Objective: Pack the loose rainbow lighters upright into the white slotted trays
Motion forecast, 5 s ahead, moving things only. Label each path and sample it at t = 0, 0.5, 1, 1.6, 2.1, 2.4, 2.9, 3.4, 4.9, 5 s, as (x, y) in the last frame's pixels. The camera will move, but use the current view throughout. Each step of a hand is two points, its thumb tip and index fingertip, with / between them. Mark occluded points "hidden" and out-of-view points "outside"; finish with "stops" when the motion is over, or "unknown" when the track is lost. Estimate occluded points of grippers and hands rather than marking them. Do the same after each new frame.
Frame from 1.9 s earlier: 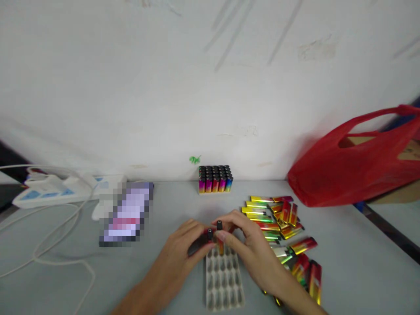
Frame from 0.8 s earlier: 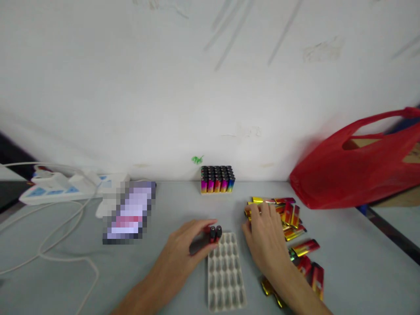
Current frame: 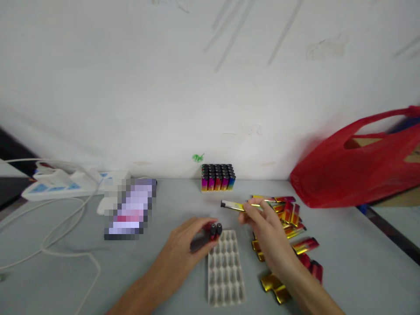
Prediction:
rainbow lighter: (236, 207) (247, 217) (253, 216) (252, 217) (238, 228) (231, 234) (226, 232) stops
rainbow lighter with green top: (259, 204) (259, 204) (259, 204) (259, 204) (259, 204) (259, 204) (259, 204) (259, 204) (244, 209) (238, 213)
right hand: (245, 203)/(246, 206) (245, 206)/(239, 215) (250, 204)/(261, 231) (248, 207)/(258, 232) (238, 210)/(228, 229) (232, 215)/(224, 228) (228, 222)/(219, 228) (226, 227)/(220, 235) (251, 214)/(240, 207) (246, 216)/(233, 211)

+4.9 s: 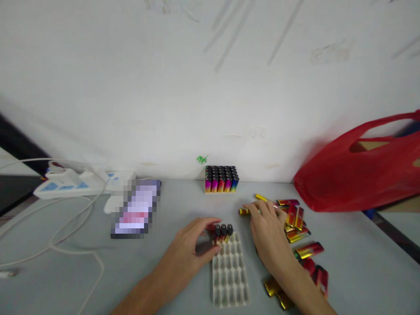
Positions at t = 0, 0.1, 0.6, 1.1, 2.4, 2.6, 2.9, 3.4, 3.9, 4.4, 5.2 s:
rainbow lighter with green top: (247, 211) (242, 214) (241, 213) (246, 215) (262, 216) (259, 217) (257, 217) (257, 216) (242, 222) (234, 226) (235, 233)
right hand: (255, 216)/(243, 209) (249, 218)/(237, 213) (239, 215)/(230, 204) (250, 206)/(247, 203) (257, 206)/(267, 230) (256, 208)/(265, 231) (255, 205)/(263, 231) (255, 207)/(262, 230) (243, 211)/(233, 212) (231, 220)/(228, 218) (240, 213)/(232, 219)

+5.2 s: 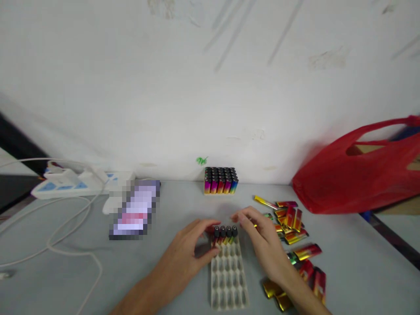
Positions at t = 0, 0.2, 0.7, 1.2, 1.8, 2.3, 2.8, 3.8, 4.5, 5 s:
rainbow lighter: (265, 202) (265, 202) (242, 210) (234, 217) (234, 216) (239, 222) (240, 214) (243, 221) (250, 219) (250, 214)
right hand: (240, 214)/(231, 221) (252, 210)/(247, 207) (250, 215)/(241, 207) (240, 222)/(230, 214) (240, 220)/(232, 214) (247, 207)/(241, 204) (243, 211)/(242, 205) (235, 221)/(229, 220) (240, 213)/(237, 221) (244, 210)/(236, 214)

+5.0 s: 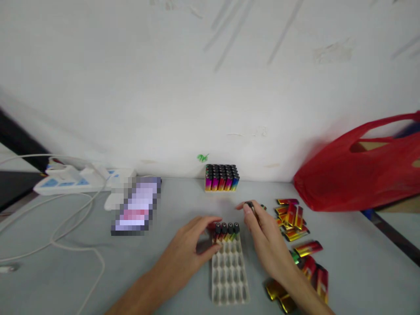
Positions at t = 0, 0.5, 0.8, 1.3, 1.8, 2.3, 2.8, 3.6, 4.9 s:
rainbow lighter: (252, 210) (255, 213) (258, 215) (257, 215) (257, 216) (256, 217) (253, 215) (244, 227) (241, 230)

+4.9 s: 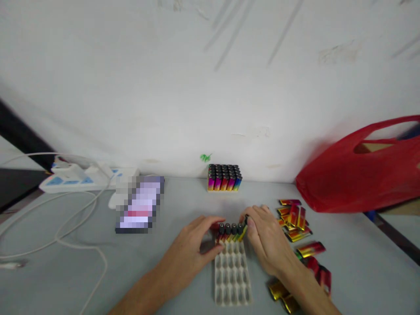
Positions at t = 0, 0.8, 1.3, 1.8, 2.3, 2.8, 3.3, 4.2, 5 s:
rainbow lighter with green top: (265, 210) (265, 210) (263, 213) (257, 212) (252, 209) (260, 209) (260, 210) (258, 212) (257, 216)
right hand: (248, 218)/(242, 230) (245, 225)/(240, 237) (259, 210)/(259, 206) (255, 213)/(255, 207) (252, 213)/(248, 209) (255, 212)/(252, 216) (253, 209)/(248, 214) (251, 207)/(246, 218) (254, 200)/(247, 224)

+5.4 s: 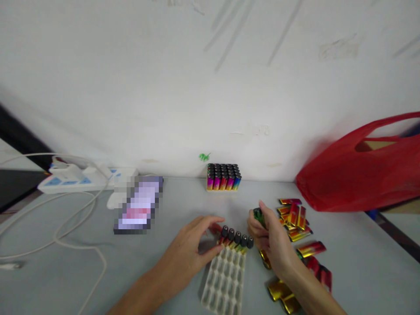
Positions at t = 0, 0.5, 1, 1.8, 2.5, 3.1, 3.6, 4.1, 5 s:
white slotted tray: (225, 277) (225, 276) (228, 277) (238, 270) (239, 265) (238, 253) stops
rainbow lighter with green top: (259, 217) (263, 215) (264, 215) (253, 225) (237, 232) (229, 227) stops
red and gold rainbow lighter: hidden hidden hidden hidden hidden hidden hidden (263, 206) (247, 207)
left hand: (219, 246)/(225, 223) (220, 245)/(227, 224) (219, 246)/(227, 224) (230, 295)/(231, 220) (229, 284)/(227, 218) (225, 273)/(224, 214) (223, 269)/(221, 213) stops
right hand: (253, 201)/(261, 230) (258, 205)/(265, 228) (259, 205)/(266, 227) (250, 204)/(243, 213) (235, 221)/(231, 228) (252, 212)/(247, 210) (270, 208)/(275, 205) (270, 211)/(259, 203) (253, 213)/(244, 206)

